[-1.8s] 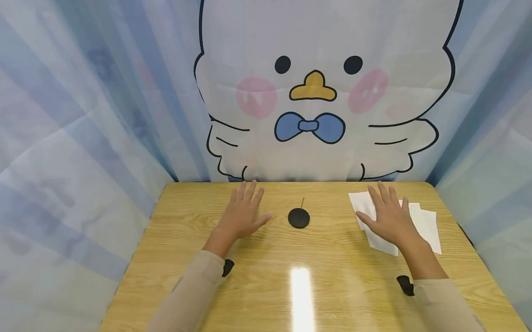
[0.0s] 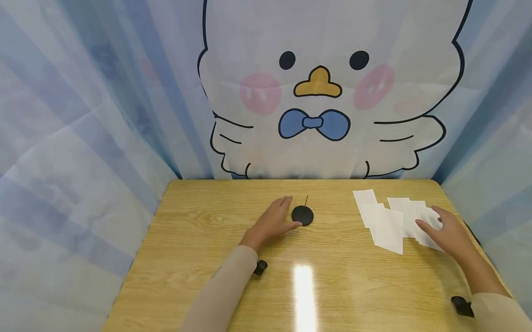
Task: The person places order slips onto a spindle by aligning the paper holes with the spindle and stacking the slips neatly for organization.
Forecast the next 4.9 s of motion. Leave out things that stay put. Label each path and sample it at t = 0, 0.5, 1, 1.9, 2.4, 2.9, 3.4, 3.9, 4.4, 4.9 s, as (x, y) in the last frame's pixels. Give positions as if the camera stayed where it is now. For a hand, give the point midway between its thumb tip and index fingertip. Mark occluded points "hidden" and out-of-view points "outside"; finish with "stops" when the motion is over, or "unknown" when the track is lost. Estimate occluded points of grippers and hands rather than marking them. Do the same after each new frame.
white paper order slip: (427, 219) (427, 219) (428, 223) (430, 229) (434, 227) (435, 227) (435, 223) (422, 216) (407, 210) (386, 199)
right hand: (425, 212) (440, 220) unknown

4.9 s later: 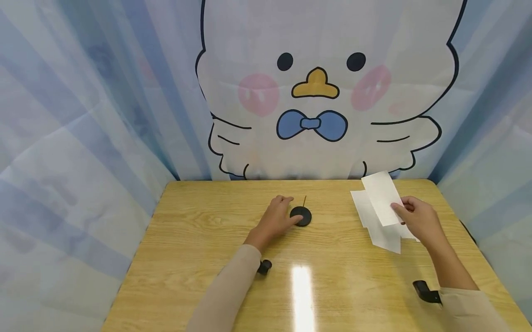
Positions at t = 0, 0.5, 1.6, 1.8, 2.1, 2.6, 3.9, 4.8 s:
white paper order slip: (384, 198) (365, 192) (330, 195) (330, 195) (329, 196) (328, 199) (328, 202) (326, 204)
left hand: (299, 206) (298, 189) (309, 179) (308, 181) (307, 184) (306, 189) (306, 192) (306, 193)
right hand: (392, 203) (374, 197) (339, 198) (339, 197) (340, 197) (340, 199) (340, 201) (336, 206)

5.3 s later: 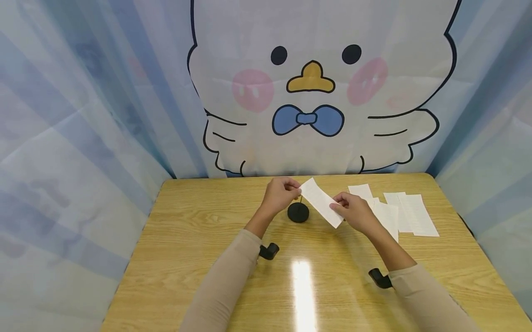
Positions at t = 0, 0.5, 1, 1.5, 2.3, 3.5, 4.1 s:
white paper order slip: (322, 202) (322, 203) (320, 206) (318, 214) (316, 220) (314, 225) (314, 225)
left hand: (303, 190) (302, 189) (300, 195) (298, 202) (298, 206) stops
right hand: (332, 204) (331, 204) (331, 206) (329, 216) (327, 225) (332, 230) (350, 224)

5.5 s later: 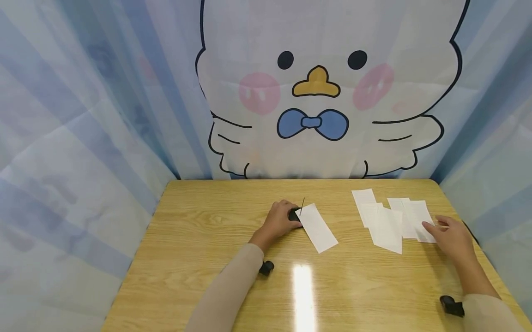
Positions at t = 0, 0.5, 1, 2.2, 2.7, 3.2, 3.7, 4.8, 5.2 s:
white paper order slip: (422, 220) (423, 221) (424, 221) (422, 220) (420, 217) (413, 208) (397, 198) (361, 185) (350, 185)
left hand: (302, 214) (302, 214) (302, 214) (302, 215) (302, 214) (302, 214) (300, 209) (315, 174) (323, 168)
right hand: (430, 219) (435, 226) (432, 228) (435, 225) (437, 220) (427, 211) (410, 203) (374, 186) (364, 186)

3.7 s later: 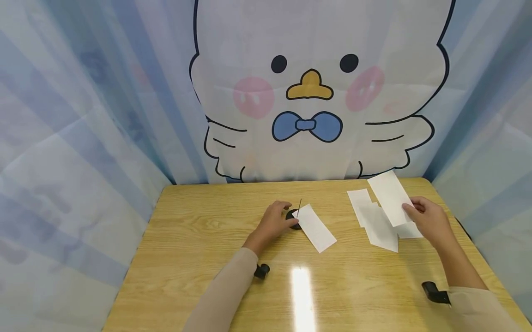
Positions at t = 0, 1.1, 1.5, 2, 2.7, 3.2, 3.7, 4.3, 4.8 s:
white paper order slip: (391, 197) (356, 185) (345, 185) (338, 187) (328, 198) (324, 204) stops
left hand: (297, 211) (311, 176) (318, 169) (315, 174) (307, 183) (304, 189) stops
right hand: (404, 202) (369, 186) (359, 186) (350, 188) (340, 201) (335, 207) stops

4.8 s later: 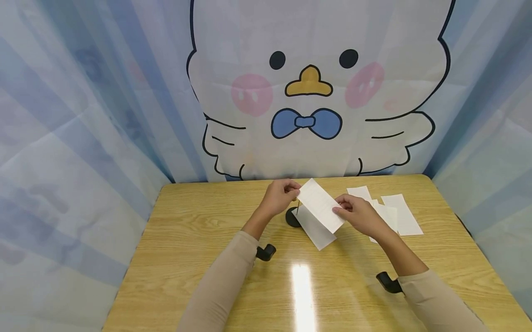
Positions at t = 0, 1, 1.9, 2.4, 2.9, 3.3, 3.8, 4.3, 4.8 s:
white paper order slip: (322, 205) (319, 210) (320, 214) (317, 220) (315, 223) (316, 226) stops
left hand: (301, 190) (302, 191) (302, 198) (301, 202) (300, 206) (299, 209) (299, 211) (297, 209) (299, 215)
right hand: (333, 207) (329, 212) (330, 216) (329, 225) (329, 228) (330, 231) (331, 233) (337, 229) (353, 219)

